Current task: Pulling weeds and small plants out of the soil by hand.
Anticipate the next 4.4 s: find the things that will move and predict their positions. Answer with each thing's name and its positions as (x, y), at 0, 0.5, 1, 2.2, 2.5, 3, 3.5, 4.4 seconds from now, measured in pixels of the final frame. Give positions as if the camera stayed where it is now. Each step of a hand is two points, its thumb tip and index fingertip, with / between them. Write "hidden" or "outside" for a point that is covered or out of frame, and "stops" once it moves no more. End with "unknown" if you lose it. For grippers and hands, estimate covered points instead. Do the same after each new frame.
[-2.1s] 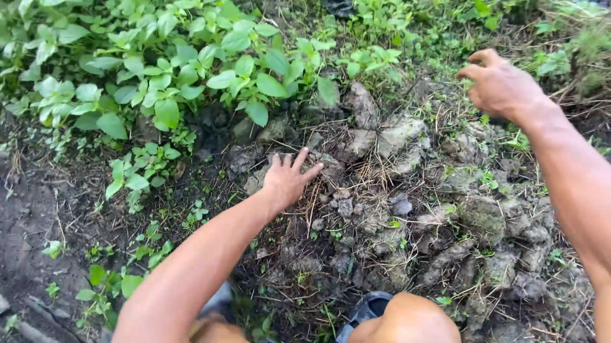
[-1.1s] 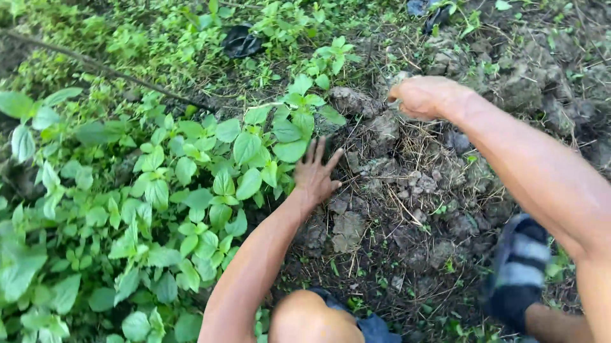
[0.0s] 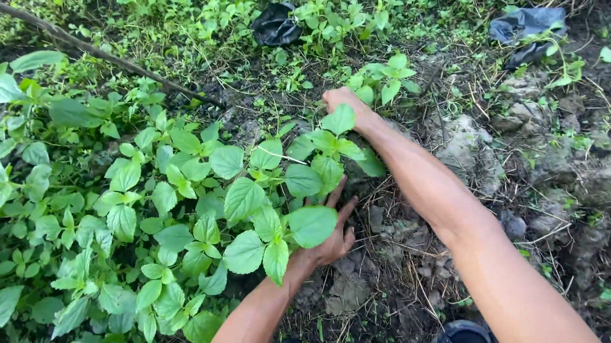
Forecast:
small leafy weed clump: (384, 78) (384, 78) (384, 78) (348, 79) (351, 79) (350, 38) (308, 82) hidden
right hand: (323, 115)/(331, 107) (285, 97)/(293, 64) (309, 88)/(301, 85) (346, 108)/(364, 73) (369, 91)/(355, 85) (346, 55)/(352, 47) (323, 91)/(323, 82) (382, 96)/(370, 82)

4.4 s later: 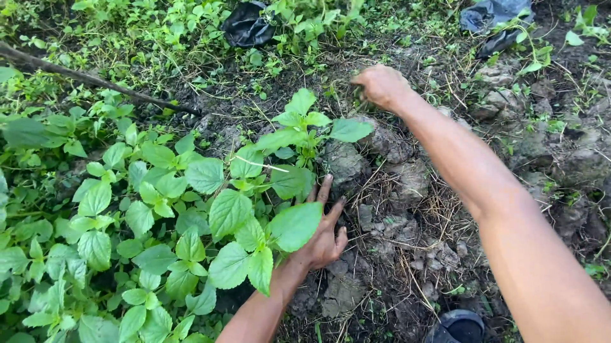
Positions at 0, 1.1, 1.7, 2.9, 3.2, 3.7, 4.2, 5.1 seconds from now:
bunch of broad-leaved weeds: (305, 124) (300, 135) (308, 158) (224, 261) (214, 274) (232, 325) (201, 259) (205, 215)
left hand: (341, 233)/(342, 201) (342, 233)/(340, 197) (278, 226)/(259, 193) (257, 279)/(263, 263) (253, 300)/(256, 295) (252, 283)/(253, 257) (252, 281)/(235, 249) (255, 272)/(243, 247)
right hand: (364, 93)/(351, 79) (316, 164)/(301, 118) (331, 133)/(328, 131) (302, 226)/(281, 200) (309, 235)/(279, 205) (303, 221)/(292, 218) (279, 209)/(271, 200) (275, 165)/(265, 156)

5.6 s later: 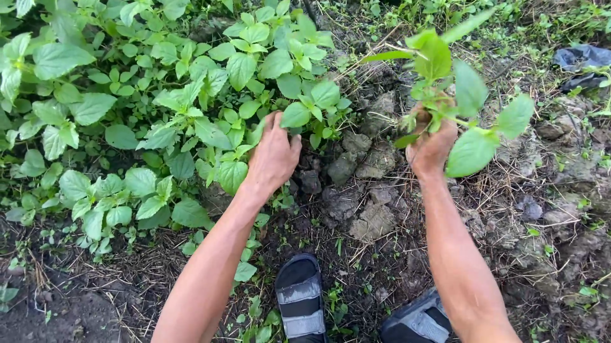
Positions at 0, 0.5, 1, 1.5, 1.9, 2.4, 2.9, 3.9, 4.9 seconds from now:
bunch of broad-leaved weeds: (449, 100) (323, 87) (327, 82) (402, 83) (374, 43) (391, 59) (326, 71) (312, 103) hidden
left hand: (299, 135)/(284, 111) (307, 135)/(307, 129) (304, 132)/(319, 102) (291, 120)/(296, 98) (305, 120)/(309, 96) (290, 126)/(292, 100) (290, 128)/(295, 104) (281, 116)/(264, 83) (314, 140)/(297, 95)
right hand: (407, 113)/(405, 107) (326, 135)/(331, 112) (335, 134)/(330, 112) (384, 109)/(374, 107) (369, 83)/(361, 75) (373, 103)/(367, 95) (353, 115)/(356, 99) (352, 150)/(344, 135) unknown

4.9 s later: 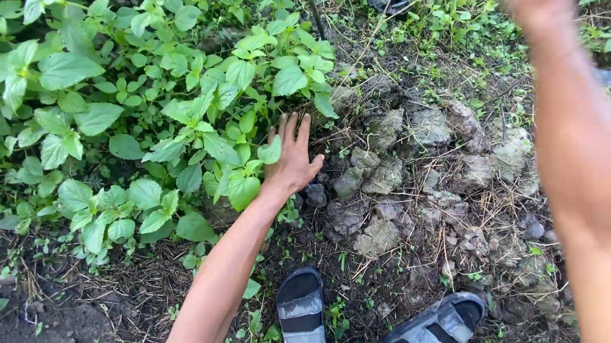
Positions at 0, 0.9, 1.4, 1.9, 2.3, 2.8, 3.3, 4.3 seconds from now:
bunch of thin-stemmed weeds: (305, 71) (305, 71) (308, 57) (276, 76) (280, 60) (275, 25) (265, 15) (274, 16)

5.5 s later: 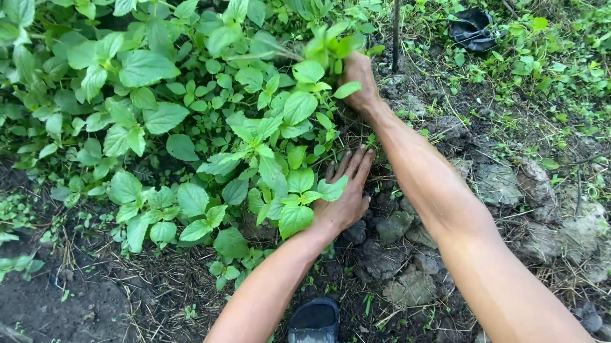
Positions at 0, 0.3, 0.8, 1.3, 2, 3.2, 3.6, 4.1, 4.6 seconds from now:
bunch of thin-stemmed weeds: (331, 50) (380, 11) (311, 25) (323, 32) (566, 14) hidden hidden hidden hidden
left hand: (365, 199)/(370, 149) (363, 197)/(368, 146) (362, 168)/(369, 144) (364, 173)/(366, 144) (360, 185)/(343, 146) (340, 185)/(368, 147) (343, 185)/(365, 148) stops
right hand: (342, 60)/(333, 53) (367, 33)/(368, 29) (325, 67)/(335, 43) (324, 53)/(323, 45) (608, 10)/outside (375, 36)/(368, 43) (356, 102)/(376, 97) (384, 95)/(373, 83) (396, 113)/(399, 112)

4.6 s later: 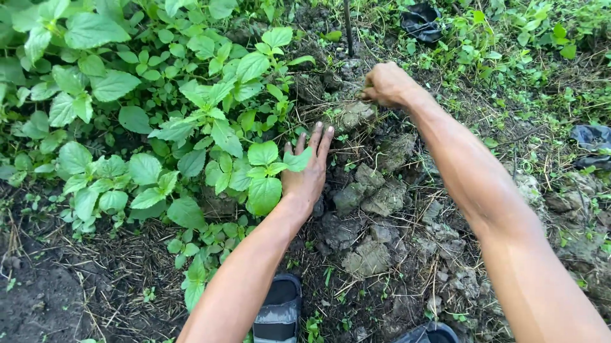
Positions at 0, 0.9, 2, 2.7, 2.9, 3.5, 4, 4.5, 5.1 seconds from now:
handful of small seedlings: hidden (241, 227) (241, 227) (217, 251) (230, 236) (203, 245) (277, 205) (169, 281) (244, 244)
left hand: (314, 161)/(329, 127) (236, 173)/(238, 144) (243, 199)/(241, 168) (241, 213)/(240, 177) (226, 213)/(224, 178) (208, 211)/(200, 165) (188, 203)/(183, 162) (201, 203)/(201, 164) (174, 203)/(169, 162)
right hand: (363, 94)/(367, 94) (427, 65)/(424, 58) (271, 216)/(269, 210) (230, 252)/(213, 237) (234, 248)/(224, 236) (216, 243)/(196, 232) (283, 219)/(274, 214) (171, 273)/(155, 251) (241, 259)/(246, 239)

